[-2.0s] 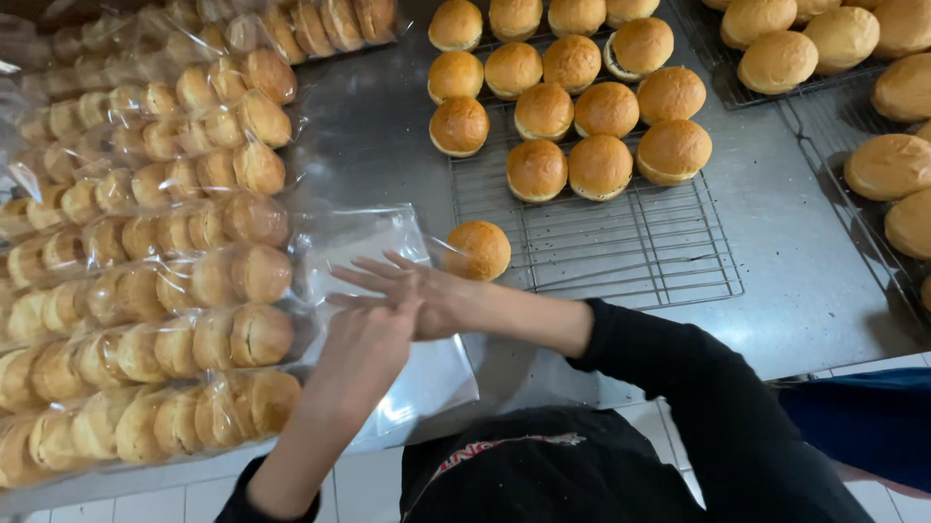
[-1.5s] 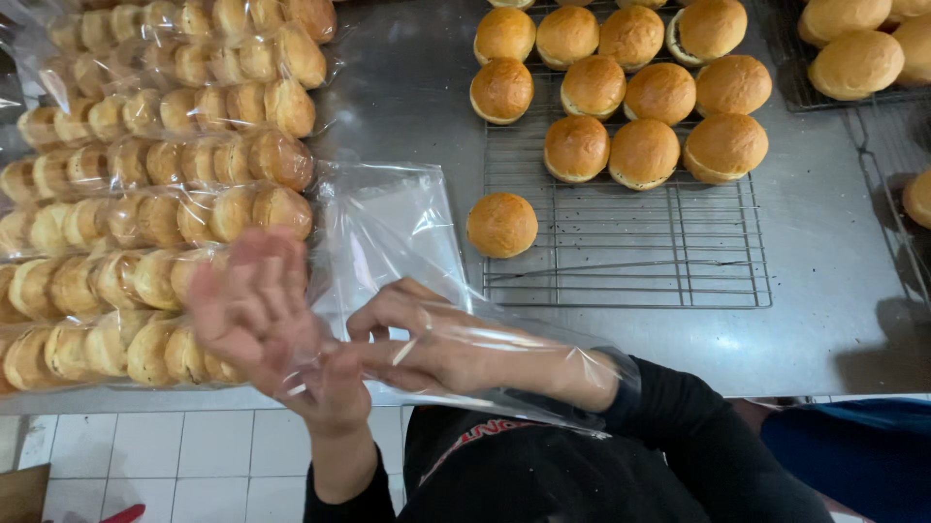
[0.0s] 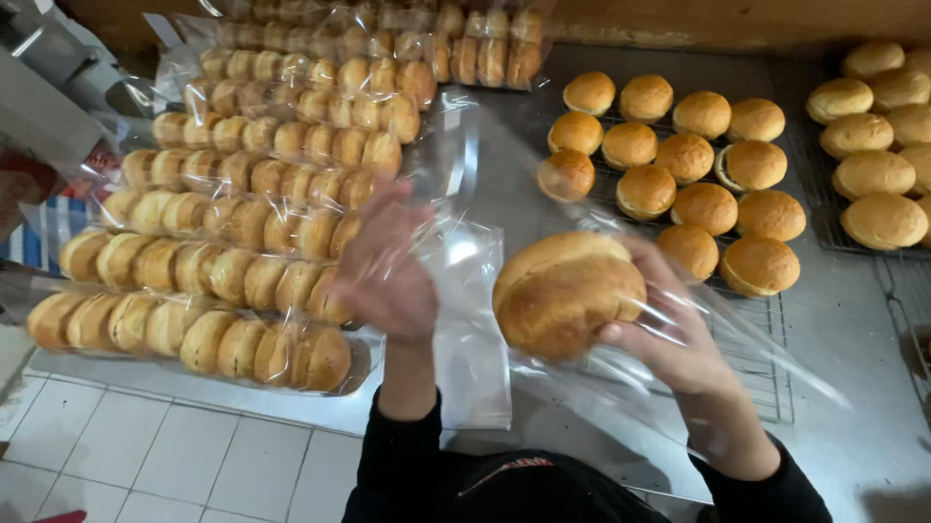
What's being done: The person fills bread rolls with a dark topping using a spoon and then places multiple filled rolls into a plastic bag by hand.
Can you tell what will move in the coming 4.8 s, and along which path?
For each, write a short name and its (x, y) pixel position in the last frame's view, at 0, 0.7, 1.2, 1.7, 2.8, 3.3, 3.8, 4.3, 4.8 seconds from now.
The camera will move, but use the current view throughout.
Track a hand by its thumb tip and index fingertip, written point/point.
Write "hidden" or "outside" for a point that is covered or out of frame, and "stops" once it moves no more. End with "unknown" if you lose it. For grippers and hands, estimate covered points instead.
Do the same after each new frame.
clear plastic bag: (582, 291) (653, 287) (617, 260) (532, 272) (445, 233) (538, 232) (504, 258) (431, 252) (434, 240)
golden filled bread roll: (567, 295) (565, 262) (545, 250) (497, 233) (418, 208) (489, 202) (494, 201) (417, 217) (400, 209)
golden filled bread roll: (759, 266) (759, 266) (759, 266) (759, 266) (784, 250) (525, 256) (502, 249) (430, 254) (427, 236)
left hand: (339, 309)/(402, 228) (454, 244)/(542, 180) (482, 274)/(511, 222) (438, 252)/(484, 215) (380, 223)/(405, 212) (445, 226)/(481, 211) (490, 226)/(487, 207) (404, 240)/(423, 223) (374, 244)/(403, 219)
right hand: (613, 329)/(598, 254) (590, 316)/(636, 192) (567, 280)/(573, 208) (523, 248)/(495, 218) (793, 286)/(809, 254) (555, 278)/(540, 240) (519, 278)/(500, 246) (673, 293)/(679, 251) (676, 295)/(697, 232)

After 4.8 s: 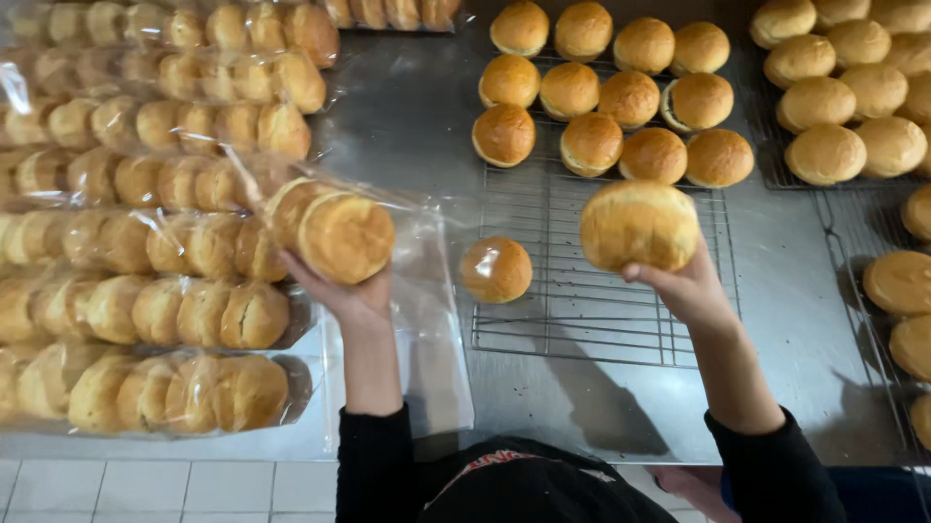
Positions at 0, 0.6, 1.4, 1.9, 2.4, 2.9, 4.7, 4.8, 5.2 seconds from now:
clear plastic bag: (356, 240) (461, 217) (359, 251) (418, 221) (460, 224) (486, 293) (401, 32) stops
golden filled bread roll: (303, 215) (397, 168) (307, 203) (355, 191) (392, 180) (434, 229) (469, 37) stops
golden filled bread roll: (346, 237) (427, 230) (336, 230) (376, 216) (416, 216) (446, 271) (432, 36) stops
golden filled bread roll: (639, 227) (462, 284) (370, 270) (421, 244) (455, 244) (474, 308) (395, 35) stops
golden filled bread roll: (496, 270) (495, 269) (495, 268) (539, 307) (485, 289) (504, 365) (358, 32) stops
left hand: (280, 260)/(316, 218) (347, 239)/(399, 204) (352, 249)/(396, 224) (318, 265)/(364, 222) (351, 274)/(403, 235) (373, 334)/(444, 316) unknown
right hand: (630, 280)/(649, 205) (472, 309)/(444, 270) (498, 311)/(487, 269) (521, 354)/(534, 278) (474, 364)/(467, 300) (610, 386)/(592, 347) (522, 362)/(508, 347) (489, 417)/(466, 360) (534, 471)/(443, 389)

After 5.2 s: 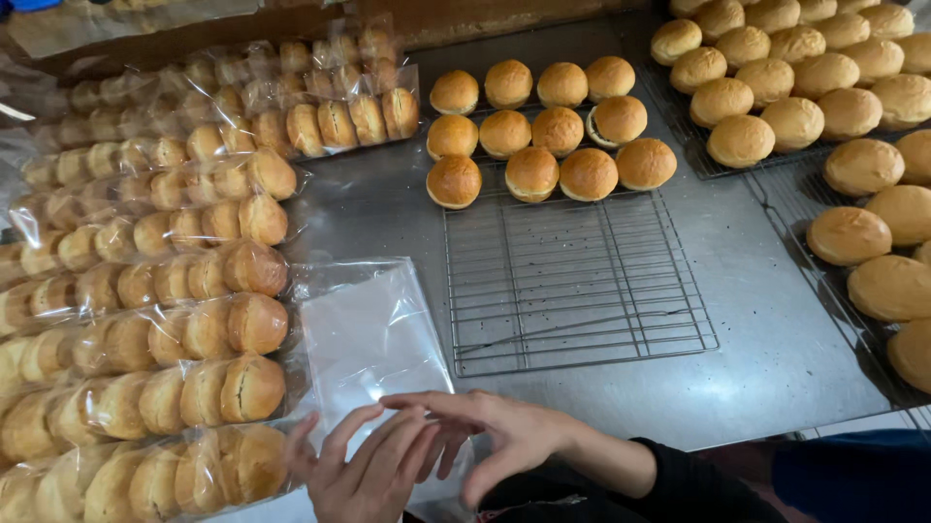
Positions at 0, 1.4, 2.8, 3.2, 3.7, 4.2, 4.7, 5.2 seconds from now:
clear plastic bag: (375, 370) (306, 450) (431, 430) (182, 472) (223, 409) (215, 374) (421, 299) (414, 211)
golden filled bread roll: (454, 182) (454, 182) (454, 182) (454, 182) (454, 182) (466, 221) (412, 301) (341, 204)
left hand: (422, 431)/(416, 427) (368, 478)/(359, 497) (353, 420)/(262, 394) outside/(81, 495) outside/(67, 479) outside/(60, 477) (159, 420)/(194, 342) (195, 340)/(226, 218)
right hand: (468, 473)/(394, 421) (546, 362)/(548, 321) (386, 458)/(346, 382) (511, 357)/(501, 338) (531, 336)/(523, 296) (468, 255)/(476, 223) (447, 331)/(408, 298) (369, 273)/(275, 274)

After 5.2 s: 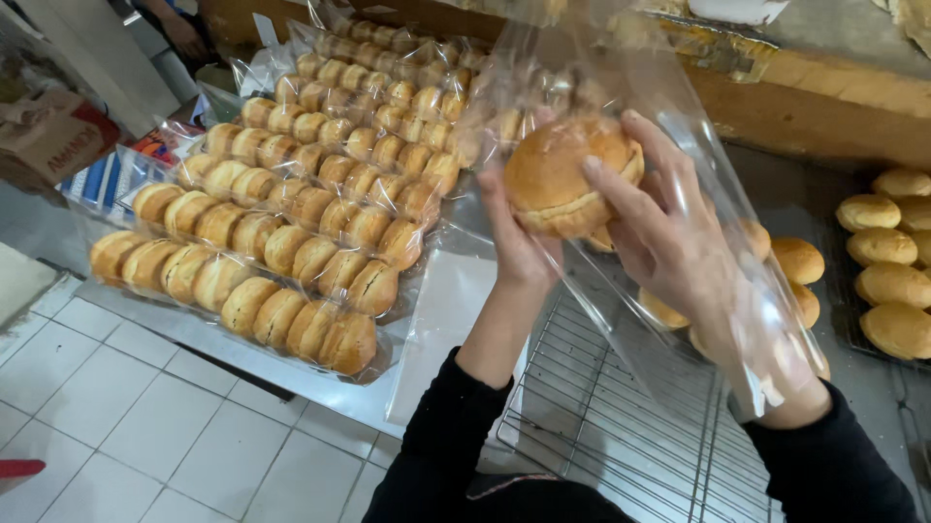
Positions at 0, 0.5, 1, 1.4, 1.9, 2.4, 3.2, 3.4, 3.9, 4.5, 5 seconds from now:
clear plastic bag: (633, 203) (716, 248) (623, 258) (598, 245) (444, 249) (442, 238) (567, 256) (568, 273) (524, 278) (508, 266) (483, 255)
golden filled bread roll: (570, 174) (611, 194) (553, 197) (536, 200) (438, 214) (430, 208) (526, 196) (530, 208) (523, 223) (503, 203) (453, 200)
golden filled bread roll: (663, 304) (663, 304) (663, 304) (663, 304) (663, 304) (678, 275) (543, 250) (544, 262) (514, 263) (499, 250) (476, 250)
left hand: (486, 192)/(525, 134) (516, 170)/(591, 150) (486, 205)/(539, 176) (494, 210)/(533, 197) (394, 225)/(416, 216) (388, 221)/(402, 214) (472, 222)/(514, 204) (483, 232)/(515, 218) (505, 245)/(542, 242) (471, 227)/(505, 218) (421, 242)/(447, 223)
right hand: (610, 216)/(602, 167) (619, 263)/(675, 154) (556, 241)/(549, 181) (537, 222)/(560, 172) (654, 334)/(663, 297) (676, 301)/(699, 270) (564, 278)/(560, 235) (560, 287)/(571, 245) (628, 359)/(636, 329) (711, 320)/(732, 295) (667, 271)/(673, 236)

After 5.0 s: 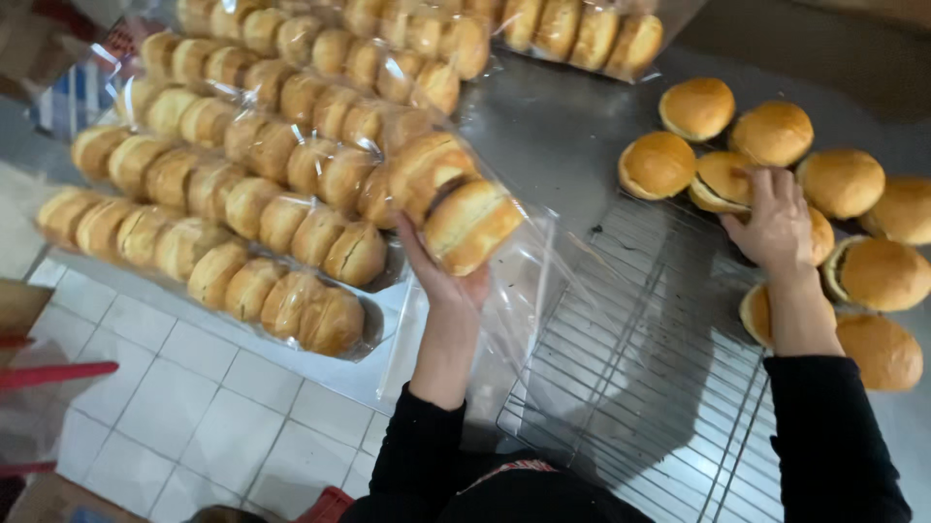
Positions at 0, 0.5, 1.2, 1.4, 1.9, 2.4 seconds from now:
clear plastic bag: (480, 232) (512, 229) (605, 254) (592, 225) (496, 213) (521, 200)
golden filled bread roll: (431, 174) (439, 171) (530, 176) (548, 139) (493, 153) (505, 130)
golden filled bread roll: (471, 225) (483, 222) (561, 264) (562, 205) (500, 183) (516, 160)
golden filled bread roll: (724, 183) (682, 343) (604, 327) (567, 285) (491, 230) (513, 206)
golden filled bread roll: (815, 235) (815, 235) (815, 235) (815, 235) (815, 235) (815, 187)
left hand: (395, 223)/(434, 186) (410, 225)/(445, 186) (484, 233)/(522, 191) (507, 241)/(557, 221) (503, 212)/(545, 202) (495, 175)/(528, 154)
right hand: (726, 224)/(743, 178) (698, 365)/(732, 305) (623, 346)/(632, 320) (591, 320)/(601, 265) (743, 295)/(750, 257) (794, 225)/(835, 187)

